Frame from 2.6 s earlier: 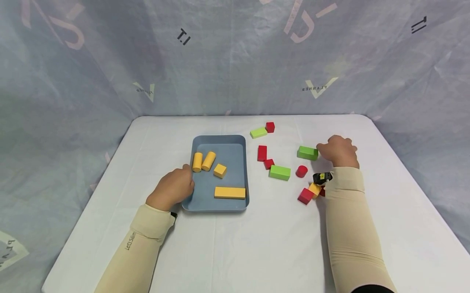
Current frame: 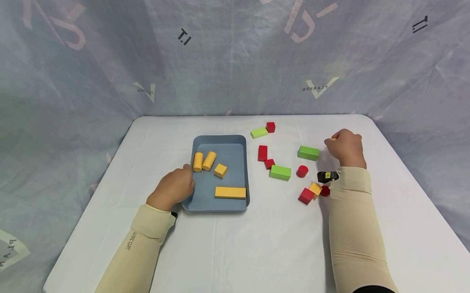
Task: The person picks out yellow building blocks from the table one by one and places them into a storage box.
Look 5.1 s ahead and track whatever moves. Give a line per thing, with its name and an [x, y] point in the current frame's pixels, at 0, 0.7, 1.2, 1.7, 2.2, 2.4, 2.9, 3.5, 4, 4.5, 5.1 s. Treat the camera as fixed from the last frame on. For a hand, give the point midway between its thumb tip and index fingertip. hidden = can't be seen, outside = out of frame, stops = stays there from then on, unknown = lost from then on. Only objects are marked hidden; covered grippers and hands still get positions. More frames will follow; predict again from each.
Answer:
short yellow rectangular block: [334, 139] [329, 129] [321, 126] [316, 124] [305, 124] [300, 123] [291, 125] [274, 130] [258, 141] [249, 150] [244, 157]
right hand: [331, 142] [325, 128] [317, 123] [311, 120] [299, 122] [294, 121] [286, 122] [269, 130] [253, 141] [244, 152] [240, 160]

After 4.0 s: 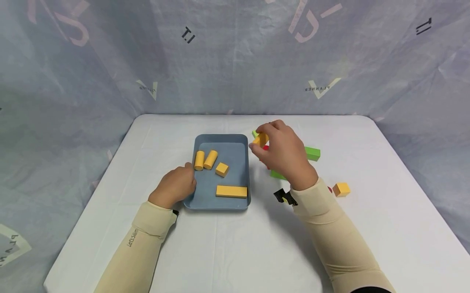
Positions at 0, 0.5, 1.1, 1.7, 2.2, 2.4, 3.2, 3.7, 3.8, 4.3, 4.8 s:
short yellow rectangular block: [261, 140] [251, 149] [247, 156] [243, 163] [239, 169] [238, 171] [237, 173] stops
right hand: [256, 140] [246, 151] [242, 159] [238, 166] [235, 172] [235, 174] [235, 175] [235, 175] stops

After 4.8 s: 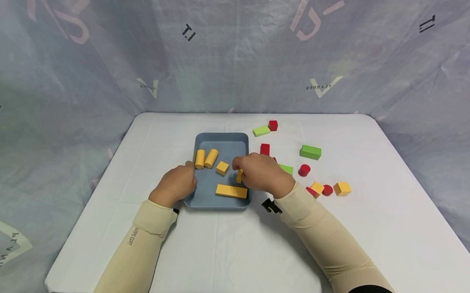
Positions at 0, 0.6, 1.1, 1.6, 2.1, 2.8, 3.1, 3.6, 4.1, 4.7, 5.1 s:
right hand: [239, 173] [240, 171] [243, 167] [245, 164] [248, 166] [261, 167] [264, 168] [272, 170] [284, 173] [299, 176] [304, 178]

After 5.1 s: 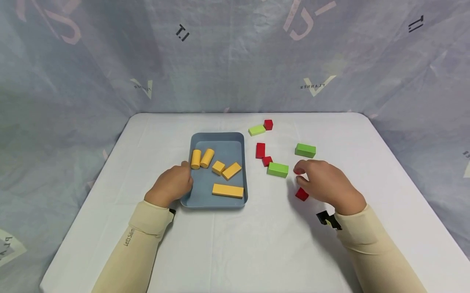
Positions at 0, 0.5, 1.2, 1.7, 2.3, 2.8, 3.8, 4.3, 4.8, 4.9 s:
small yellow cube: [311, 186] [311, 186] [311, 186] [311, 186] [310, 185] [311, 183] [300, 177] [291, 175] [284, 173] [280, 173]
right hand: [299, 176] [304, 179] [308, 186] [306, 186] [307, 187] [312, 183] [298, 181] [290, 179] [283, 179] [281, 179]

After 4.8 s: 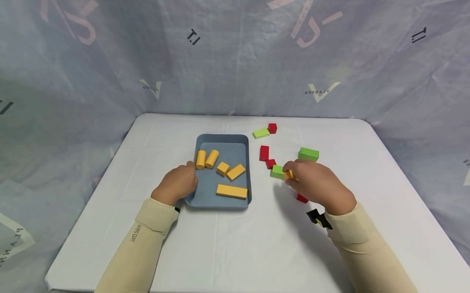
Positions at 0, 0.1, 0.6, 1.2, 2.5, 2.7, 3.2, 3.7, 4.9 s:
small yellow cube: [289, 175] [286, 175] [280, 173] [271, 172] [251, 168] [248, 167] [241, 167] [236, 166] [231, 174]
right hand: [287, 181] [285, 181] [278, 179] [269, 178] [249, 173] [246, 172] [240, 171] [235, 171] [230, 175]

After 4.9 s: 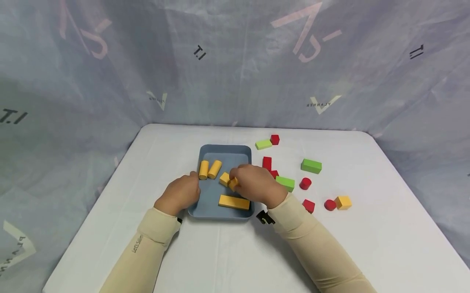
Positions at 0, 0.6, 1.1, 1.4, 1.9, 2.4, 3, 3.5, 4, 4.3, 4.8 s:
small yellow cube: [234, 184] [234, 185] [234, 185] [234, 185] [241, 193] [244, 192] stops
right hand: [232, 184] [232, 187] [233, 187] [233, 186] [233, 185] [241, 180] [254, 180] [264, 183] [276, 184] [285, 184] [297, 187]

